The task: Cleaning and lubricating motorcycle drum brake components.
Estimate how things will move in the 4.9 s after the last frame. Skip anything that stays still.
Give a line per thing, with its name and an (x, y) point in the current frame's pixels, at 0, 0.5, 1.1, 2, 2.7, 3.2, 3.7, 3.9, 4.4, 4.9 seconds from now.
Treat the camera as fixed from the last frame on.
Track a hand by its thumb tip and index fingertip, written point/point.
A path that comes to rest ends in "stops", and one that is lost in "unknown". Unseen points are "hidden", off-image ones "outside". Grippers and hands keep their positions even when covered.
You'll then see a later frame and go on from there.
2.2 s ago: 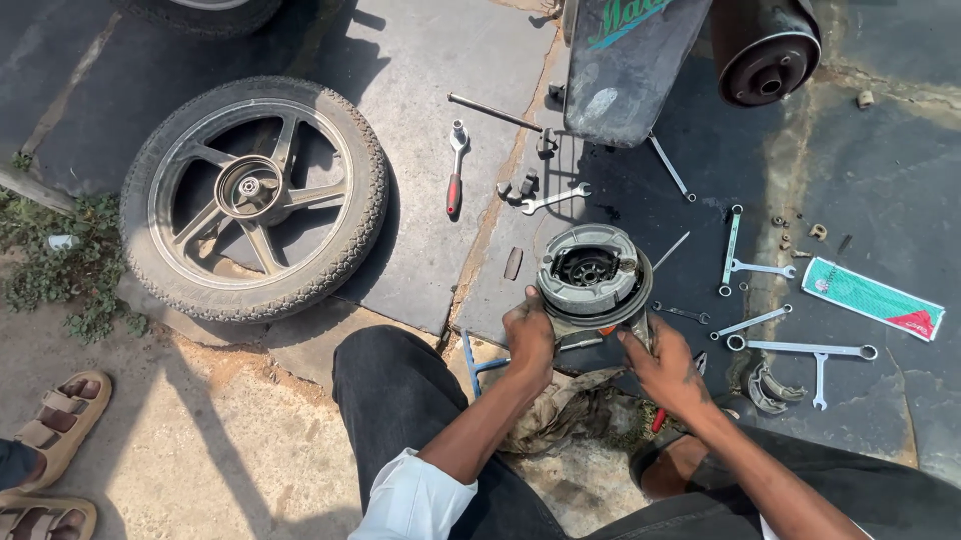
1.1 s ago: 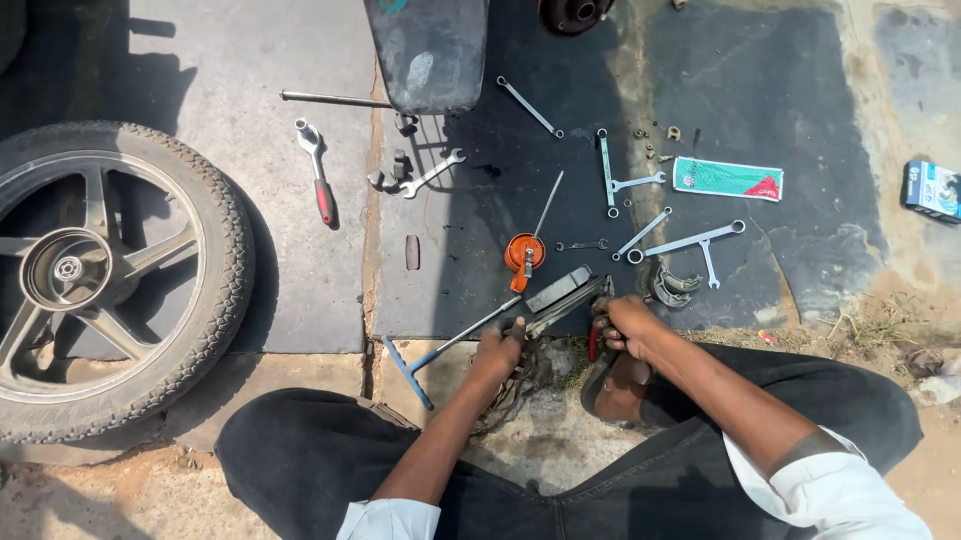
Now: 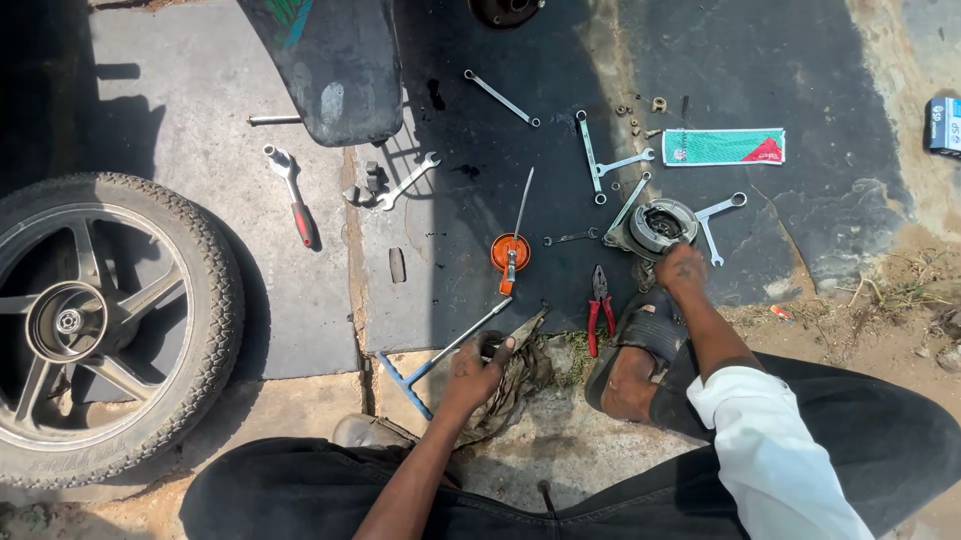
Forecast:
drum brake panel with shoes: (659, 228) (624, 241) stops
orange oil can: (510, 255) (513, 253) (675, 227) (717, 277) (717, 277) (717, 277) (717, 277) (717, 277) (717, 277) hidden
dirty rag: (515, 372) (522, 369) (516, 370) (507, 337) (398, 359) (449, 331) (491, 298) (460, 322) (485, 327) (499, 322)
blue T-handle wrench: (426, 368) (426, 368) (426, 368) (426, 368) (427, 355) (562, 216) (620, 308) (620, 308) (620, 308) hidden
black rubber damper pieces: (366, 187) (366, 187) (366, 187) (366, 187) (366, 187) (366, 187) (366, 187) (366, 187) (366, 187) (388, 209)
left hand: (511, 343)/(498, 342) (515, 396)/(502, 368) (519, 407)/(514, 394) (497, 336)/(479, 316) (404, 363)/(383, 354) (463, 320)/(441, 305) (460, 284)/(454, 269) (443, 288)/(437, 292) (225, 300)/(202, 301) (273, 354)/(199, 320)
right hand: (657, 261)/(663, 258) (507, 255)/(520, 263) (700, 253)/(689, 247) (502, 335)/(500, 330) (460, 346)/(451, 334) (583, 239)/(608, 247) (522, 247)/(501, 260) (480, 307)/(482, 299) (480, 320)/(492, 286) (396, 202)/(425, 175)

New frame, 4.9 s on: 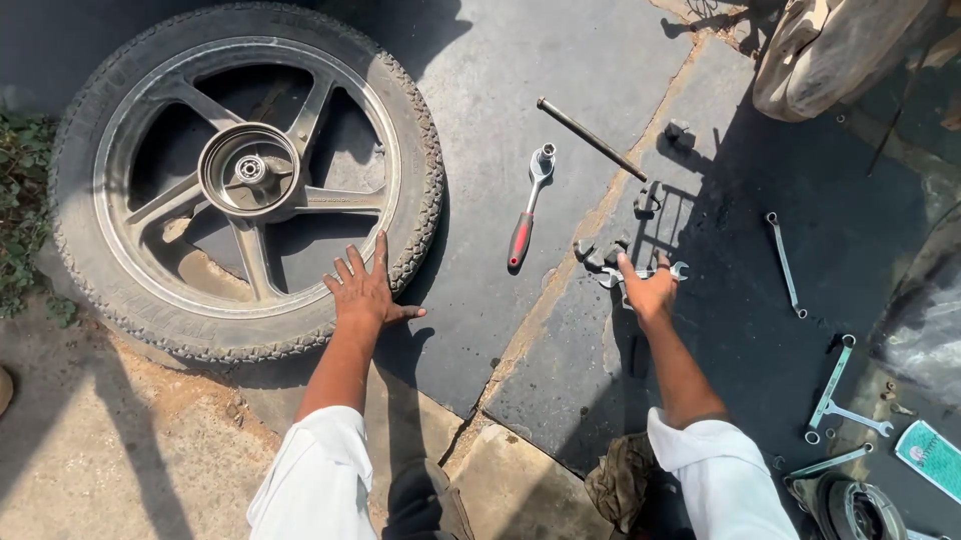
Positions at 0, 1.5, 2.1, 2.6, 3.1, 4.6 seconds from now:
dirty rag: (623, 480) (623, 480) (623, 480) (623, 480) (623, 480) (741, 367)
black rubber damper pieces: (605, 258) (685, 136) (662, 167) (454, 252) (468, 248) (468, 248)
long steel axle bolt: (592, 139) (592, 139) (592, 139) (592, 139) (561, 152) (636, 495)
left hand: (424, 322)/(379, 236) (422, 296)/(387, 233) (419, 297)/(385, 232) (417, 300)/(379, 233) (422, 297)/(384, 227) (601, 438)/(589, 429)
right hand: (619, 259)/(658, 253) (675, 165)/(677, 132) (655, 193)/(653, 157) (451, 286)/(446, 240) (584, 200)/(589, 208) (745, 372)/(747, 364)

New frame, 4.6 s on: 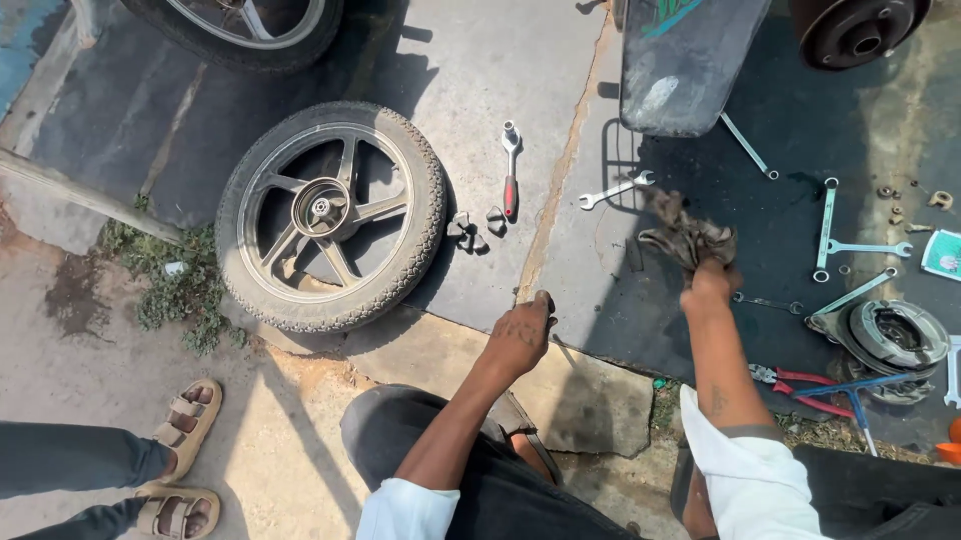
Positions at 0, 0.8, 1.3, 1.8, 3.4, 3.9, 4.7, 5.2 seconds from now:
dirty rag: (688, 237) (604, 343) (578, 353) (566, 343) hidden hidden (671, 339) (660, 356)
long steel axle bolt: (550, 322) hidden hidden hidden hidden hidden (581, 337) (585, 357)
left hand: (546, 310)/(543, 309) (582, 351)/(594, 326) (564, 362)/(567, 346) (557, 334)/(551, 332) (516, 282)/(519, 323) (329, 456)/(347, 444) (524, 313)/(510, 356) (539, 352)/(527, 364)
right hand: (704, 243)/(712, 238) (588, 359)/(599, 310) (563, 362)/(562, 335) (554, 358)/(563, 335) unknown

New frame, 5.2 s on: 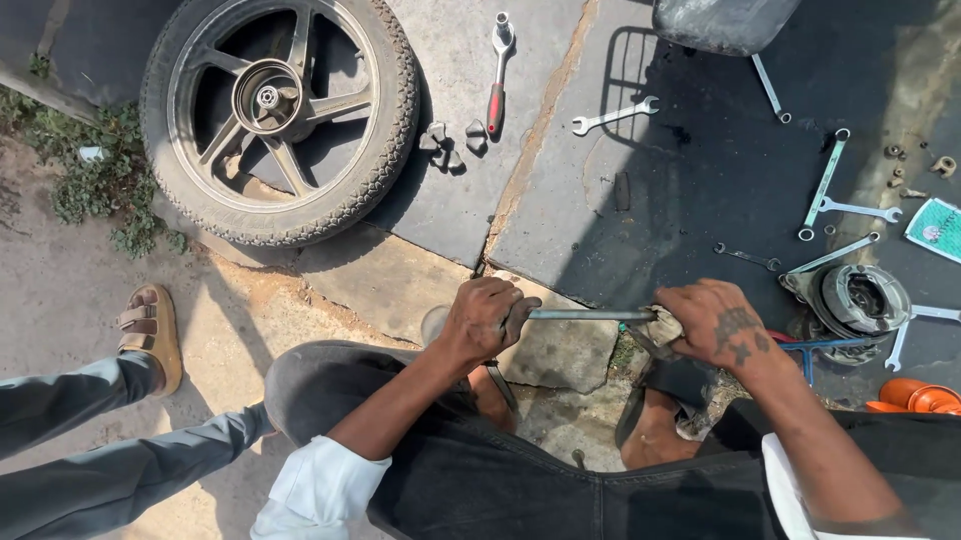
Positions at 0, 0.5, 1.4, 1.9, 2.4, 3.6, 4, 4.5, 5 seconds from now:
dirty rag: (662, 326) (594, 351) (600, 294) (559, 291) stops
long steel axle bolt: (586, 315) (641, 336) (527, 197) (514, 212) (547, 231) (601, 289) (617, 297) (619, 308) (617, 308)
small brown sandpaper piece: (622, 191) (622, 191) (622, 191) (630, 184) (642, 214) (696, 286) (689, 259) (655, 269) (644, 268)
left hand: (538, 301)/(521, 311) (591, 331)/(574, 333) (450, 207)/(457, 261) (459, 223)/(467, 277) (503, 241)/(508, 282) (575, 328)/(567, 316) (583, 336)/(578, 323) (593, 352)/(589, 319) (587, 343)/(586, 324)
right hand: (676, 340)/(661, 295) (594, 366)/(590, 322) (602, 323)/(623, 272) (618, 210)/(618, 191) (649, 231)/(639, 215) (676, 287)/(678, 274) (701, 261)/(696, 248) (675, 269)/(674, 261) (653, 284)/(645, 264)

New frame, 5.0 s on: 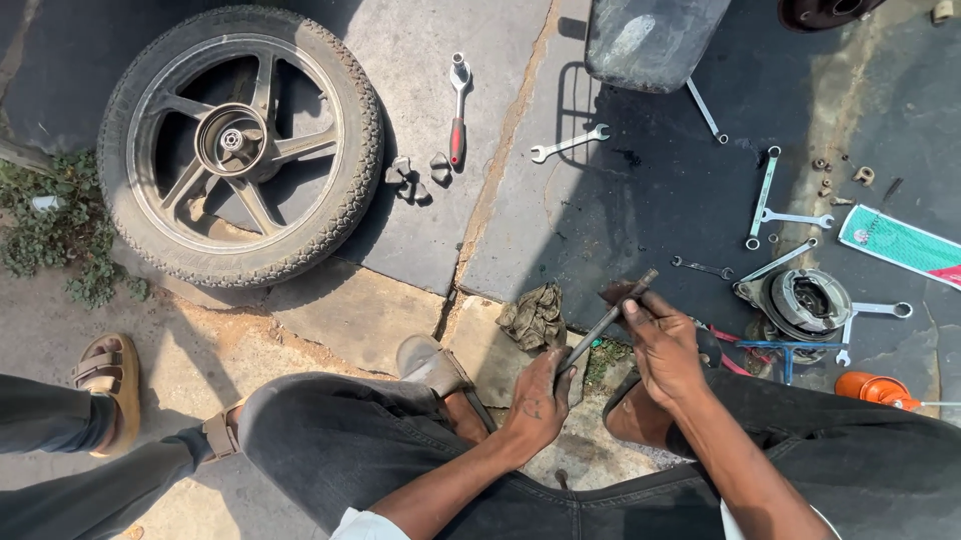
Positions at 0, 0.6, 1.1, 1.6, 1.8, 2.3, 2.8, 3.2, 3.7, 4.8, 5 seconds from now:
long steel axle bolt: (595, 332) (592, 325) (595, 345) (594, 347) (594, 343) (591, 371) (586, 366) (579, 333) (584, 335) stops
small brown sandpaper piece: (619, 294) (610, 283) (616, 307) (618, 305) (614, 305) (620, 313) (616, 312) (594, 306) (575, 328) (585, 309) (616, 279)
left hand: (570, 368)/(567, 350) (566, 362)/(564, 352) (582, 364)/(584, 364) (587, 372)/(586, 369) (584, 368)/(579, 349) (586, 359)/(593, 395) (582, 355)/(595, 383) (577, 350)/(565, 341) (576, 353)/(572, 338) (585, 354)/(576, 358) (587, 357)/(571, 370)
right hand: (626, 307)/(617, 289) (636, 300)/(623, 294) (631, 314)/(620, 303) (626, 314)/(616, 302) (622, 311)/(617, 302) (634, 315)/(623, 308) (634, 314)/(626, 311) (609, 310)/(605, 307) (600, 321)/(598, 316) (609, 308)/(599, 304) (612, 302)/(602, 301)

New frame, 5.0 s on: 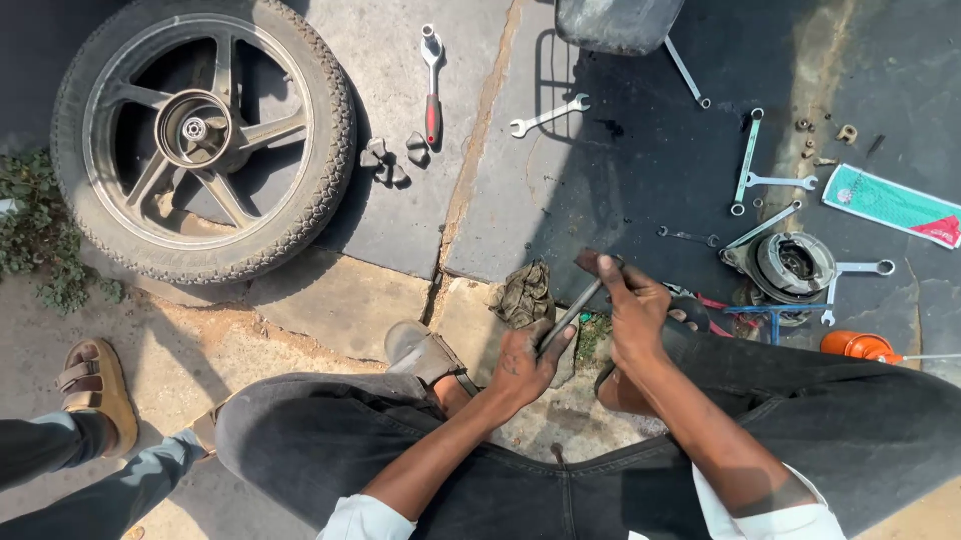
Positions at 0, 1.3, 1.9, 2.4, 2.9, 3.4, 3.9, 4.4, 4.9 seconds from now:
small brown sandpaper piece: (592, 261) (549, 304) (558, 304) (572, 305) (554, 302) (559, 311) (556, 314) (584, 275) (577, 280)
left hand: (568, 340)/(554, 353) (564, 337)/(556, 327) (564, 329)/(561, 340) (568, 339)/(563, 338) (562, 328)/(552, 325) (566, 335)/(558, 342) (569, 346)/(559, 330) (556, 326)/(549, 313) (559, 335)/(551, 323)
right hand: (590, 283)/(582, 282) (573, 299)/(569, 298) (578, 298)/(576, 301) (587, 293)/(581, 287) (575, 286)/(574, 291) (579, 295)/(578, 298) (582, 301)/(579, 309) (598, 297)/(602, 274) (596, 301)/(591, 294)

